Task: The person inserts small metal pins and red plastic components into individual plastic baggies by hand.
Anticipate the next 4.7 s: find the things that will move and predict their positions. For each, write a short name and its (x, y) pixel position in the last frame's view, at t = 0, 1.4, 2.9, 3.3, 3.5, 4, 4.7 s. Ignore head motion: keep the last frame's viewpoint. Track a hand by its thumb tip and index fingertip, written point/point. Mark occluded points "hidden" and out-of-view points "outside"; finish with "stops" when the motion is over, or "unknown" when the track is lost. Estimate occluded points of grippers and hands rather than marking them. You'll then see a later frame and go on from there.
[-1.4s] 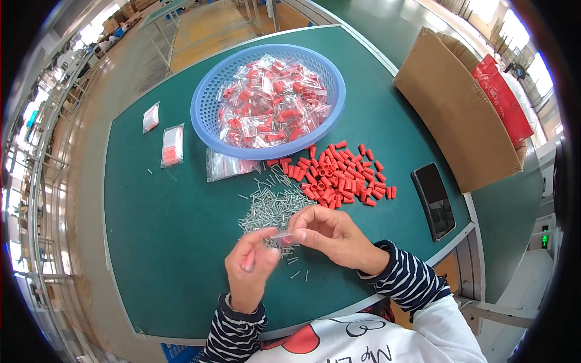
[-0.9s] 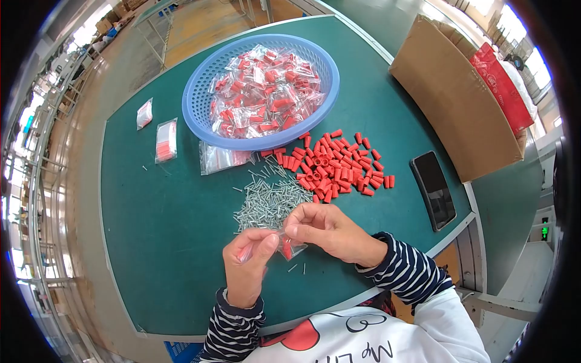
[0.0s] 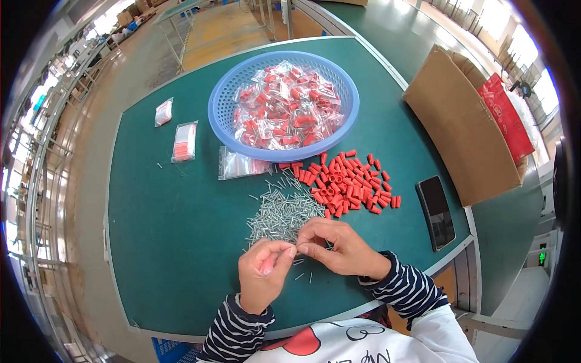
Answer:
small clear zip bag: hidden (294, 244) (301, 253) (295, 249) (295, 245) (300, 254) (302, 264)
bunch of empty red-striped zip bags: (267, 266) (265, 265) (277, 274) (275, 272) (269, 269) (267, 273) (277, 282)
left hand: (291, 250)/(290, 245) (268, 238)/(285, 230) (301, 259)/(296, 252) (288, 254)/(286, 251) (290, 258)/(287, 256) (290, 255)/(286, 251) (310, 277)/(304, 248)
right hand: (301, 248)/(301, 244) (303, 244)/(301, 243) (307, 253)/(307, 247) (304, 259)/(303, 249) (305, 263)/(303, 251) (312, 270)/(304, 259) (322, 277)/(309, 264)

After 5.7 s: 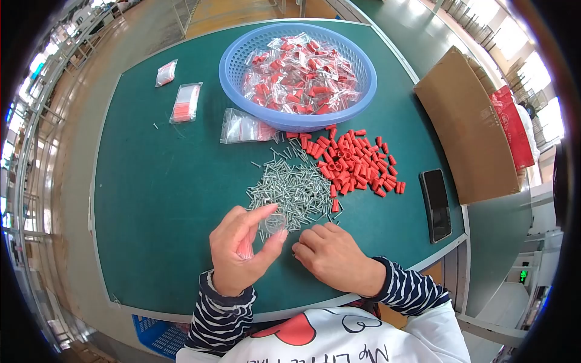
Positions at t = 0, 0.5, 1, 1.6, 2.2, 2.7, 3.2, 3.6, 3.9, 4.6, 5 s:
small clear zip bag: (275, 223) (283, 225) (316, 236) (302, 229) (315, 238) (314, 236) (320, 239) (321, 238) (318, 235) (303, 226) (306, 227)
bunch of empty red-striped zip bags: (245, 249) (253, 246) (289, 254) (275, 252) (286, 256) (284, 256) (292, 257) (294, 255) (296, 253) (279, 246) (282, 247)
small metal pin: hidden (308, 232) (322, 227) hidden hidden hidden hidden hidden hidden hidden hidden
red plastic cap: hidden hidden hidden hidden hidden hidden (356, 207) (346, 216) (346, 216) (346, 216) (339, 213)
red plastic cap: hidden hidden hidden hidden hidden hidden hidden (347, 205) (341, 222) (332, 235) (332, 235)
left hand: (280, 233)/(271, 207) (285, 234)/(280, 209) (322, 245)/(316, 219) (306, 241)/(302, 214) (318, 251)/(317, 223) (317, 248)/(315, 221) (324, 251)/(320, 224) (323, 250)/(321, 224) (322, 245)/(318, 221) (306, 237)/(301, 212) (310, 238)/(304, 213)
right hand: (303, 259)/(305, 253) (312, 240)/(314, 233) (325, 225)/(321, 225) (336, 233)/(334, 223) (339, 235)/(343, 227) (369, 210)/(368, 191) (345, 203)/(341, 193) (350, 211)/(347, 202) (349, 225)/(345, 216) (340, 219)/(337, 208) (327, 233)/(317, 218)

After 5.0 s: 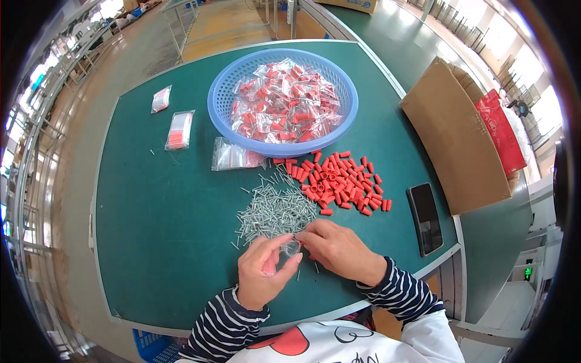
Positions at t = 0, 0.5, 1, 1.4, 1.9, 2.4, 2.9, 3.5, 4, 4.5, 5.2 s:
small clear zip bag: (291, 248) (292, 249) (295, 250) (296, 249) (293, 252) (296, 253) (293, 259) (306, 252) (319, 257) (302, 254) (300, 253)
bunch of empty red-striped zip bags: (270, 267) (271, 267) (273, 269) (272, 269) (270, 273) (273, 272) (267, 271) (264, 273) (260, 272) (259, 274) (269, 273)
red plastic cap: (311, 238) (309, 235) (301, 241) (296, 226) (295, 239) (295, 254) (292, 258) (311, 252) (322, 254) hidden hidden
red plastic cap: (325, 234) (325, 238) (313, 244) (312, 246) (292, 251) hidden hidden hidden hidden hidden hidden
left hand: (296, 258)/(289, 235) (298, 258)/(290, 236) (298, 260)/(292, 238) (299, 260)/(292, 237) (297, 261)/(290, 238) (297, 261)/(291, 238) (304, 266)/(283, 261) (296, 260)/(295, 249) (293, 257)/(289, 245) (295, 262)/(291, 247) (295, 256)/(288, 254)
right hand: (313, 253)/(302, 239) (314, 242)/(309, 228) (306, 256)/(305, 239) (305, 255)/(305, 237) (298, 237)/(294, 226) (300, 264)/(295, 247) (301, 278)/(293, 254) (308, 261)/(303, 247) (332, 264)/(330, 254) (308, 261)/(311, 252) (308, 256)/(309, 250)

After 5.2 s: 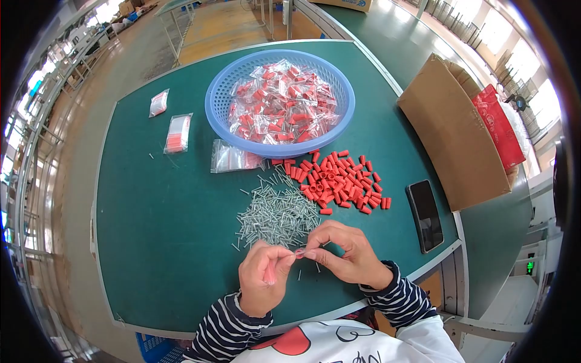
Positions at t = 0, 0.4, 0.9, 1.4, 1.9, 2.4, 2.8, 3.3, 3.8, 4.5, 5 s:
small clear zip bag: hidden hidden hidden hidden hidden (289, 255) (305, 258) (293, 253) (298, 259) (300, 249) (310, 253)
bunch of empty red-striped zip bags: (270, 274) (263, 273) (270, 274) (253, 266) (261, 277) (264, 270) (262, 268) (255, 276) (273, 277) (268, 272) (280, 285)
left hand: (295, 256)/(288, 254) (295, 257)/(291, 246) (298, 256)/(293, 252) (267, 244)/(279, 237) (274, 258)/(290, 239) (262, 241)/(287, 236) (296, 256)/(297, 245) (290, 260)/(281, 260) (296, 262)/(290, 257) (284, 258)/(282, 257) (300, 271)/(298, 268)
right hand: (308, 256)/(309, 249) (307, 254)/(306, 250) (307, 253)/(308, 249) (345, 157)/(344, 141) (281, 273)/(279, 259) (293, 260)/(297, 254) (306, 263)/(310, 255) (309, 259)/(308, 253) (305, 263)/(304, 257) (305, 270)/(300, 264) (310, 274)/(311, 264)

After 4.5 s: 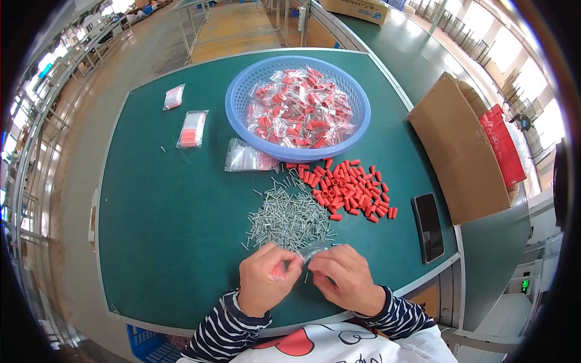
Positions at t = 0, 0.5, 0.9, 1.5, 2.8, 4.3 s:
small clear zip bag: (311, 251) (321, 256) (309, 263) (321, 281) (318, 270) (315, 266)
bunch of empty red-striped zip bags: (278, 272) (289, 285) (289, 288) (299, 293) (292, 280) (292, 276)
left hand: (294, 260)/(292, 258) (309, 273)/(308, 270) (308, 276)/(305, 276) (324, 291)/(329, 269) (319, 279)/(318, 257) (321, 274)/(318, 252)
right hand: (315, 272)/(312, 265) (319, 276)/(322, 266) (321, 286)/(315, 271) (334, 294)/(324, 286) (337, 240)/(335, 234) (350, 223)/(348, 212)

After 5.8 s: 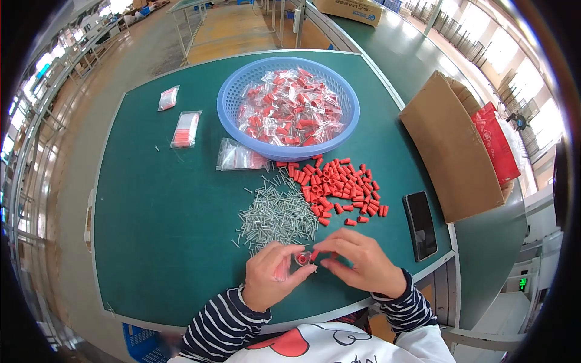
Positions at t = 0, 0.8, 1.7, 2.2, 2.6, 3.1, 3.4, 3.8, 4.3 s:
small clear zip bag: hidden hidden hidden hidden (292, 252) (304, 262) (295, 251) (298, 255) (301, 259)
bunch of empty red-striped zip bags: (281, 270) (268, 270) (253, 266) (260, 272) (262, 264) (264, 267) (263, 276) (274, 282) (274, 272)
left hand: (310, 267)/(300, 250) (300, 262)/(298, 256) (267, 245)/(281, 232) (273, 253)/(296, 245) (265, 237)/(287, 234) (300, 258)/(300, 250) (298, 261)/(290, 258) (296, 262)/(294, 260) (296, 265)/(296, 259)
right hand: (327, 266)/(318, 248) (315, 259)/(314, 252) (308, 228)/(305, 210) (283, 271)/(280, 260) (297, 254)/(299, 252) (308, 259)/(307, 254) (312, 259)/(310, 251) (308, 266)/(307, 262) (308, 265)/(311, 259)

